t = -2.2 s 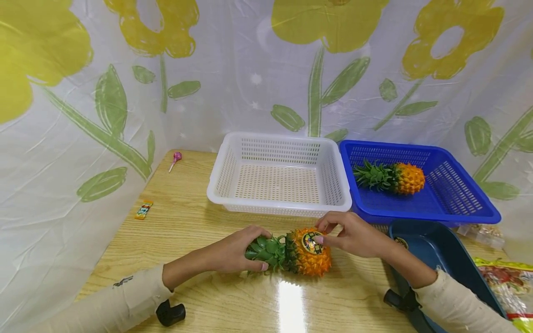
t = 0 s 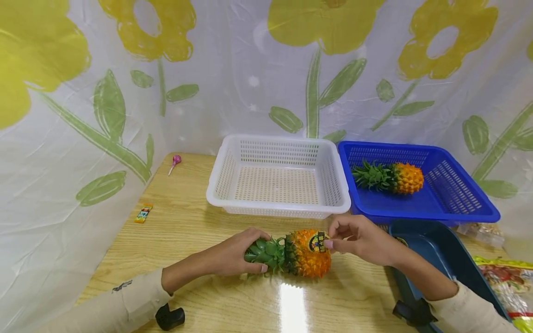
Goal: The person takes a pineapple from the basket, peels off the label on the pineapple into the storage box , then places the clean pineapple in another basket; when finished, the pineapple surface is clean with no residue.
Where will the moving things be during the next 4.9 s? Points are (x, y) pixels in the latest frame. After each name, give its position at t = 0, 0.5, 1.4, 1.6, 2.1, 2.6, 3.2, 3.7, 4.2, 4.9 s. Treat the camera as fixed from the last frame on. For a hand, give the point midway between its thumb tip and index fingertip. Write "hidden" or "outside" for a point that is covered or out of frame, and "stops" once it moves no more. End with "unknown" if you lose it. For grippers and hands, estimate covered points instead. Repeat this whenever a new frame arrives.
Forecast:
round black and yellow label: (318, 242) (326, 248) (345, 251) (348, 250) (358, 251) (373, 249) (395, 249) (405, 251) (415, 256) (418, 272)
right hand: (321, 241) (328, 245) (345, 246) (348, 245) (358, 247) (375, 244) (398, 243) (406, 245) (415, 250) (417, 263)

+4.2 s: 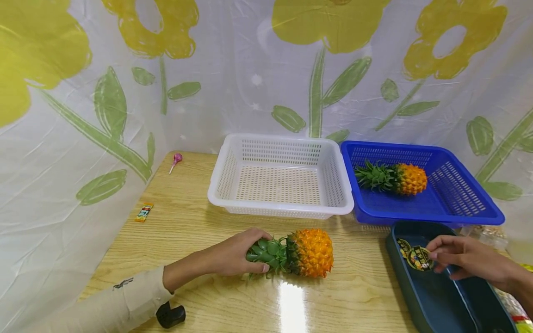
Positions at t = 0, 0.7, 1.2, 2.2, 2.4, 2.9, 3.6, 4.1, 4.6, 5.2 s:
round black and yellow label: (420, 258) (422, 274) stops
right hand: (419, 251) (420, 264) (417, 267) (418, 252) (415, 249) (395, 244) (359, 241) (341, 238) (318, 234) (296, 235)

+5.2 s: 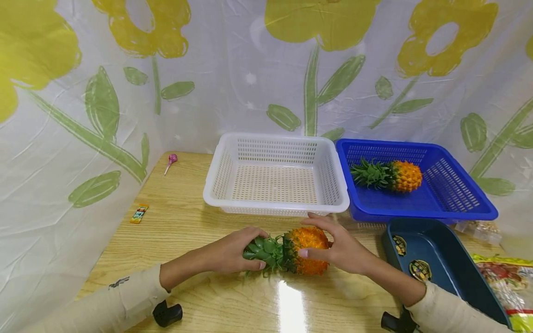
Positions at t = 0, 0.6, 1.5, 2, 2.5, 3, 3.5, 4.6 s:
orange pineapple with green crown: (293, 252) (293, 252) (293, 251) (293, 251) (294, 249) (302, 249) (321, 247) (358, 236)
left hand: (261, 250) (261, 250) (261, 248) (262, 248) (261, 241) (258, 235) (254, 222) (248, 195)
right hand: (293, 234) (283, 243) (283, 246) (285, 246) (286, 244) (295, 243) (314, 241) (353, 228)

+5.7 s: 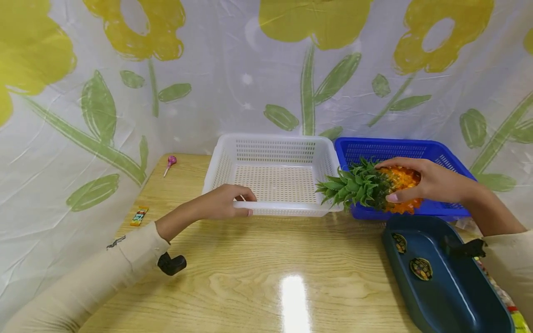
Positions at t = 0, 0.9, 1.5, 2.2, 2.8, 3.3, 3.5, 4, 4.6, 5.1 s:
orange pineapple with green crown: (381, 187) (393, 174) (406, 175) (407, 178) (402, 184) (401, 184) (401, 184) (400, 188) stops
right hand: (374, 182) (386, 166) (400, 166) (400, 171) (394, 177) (393, 178) (393, 178) (391, 181) stops

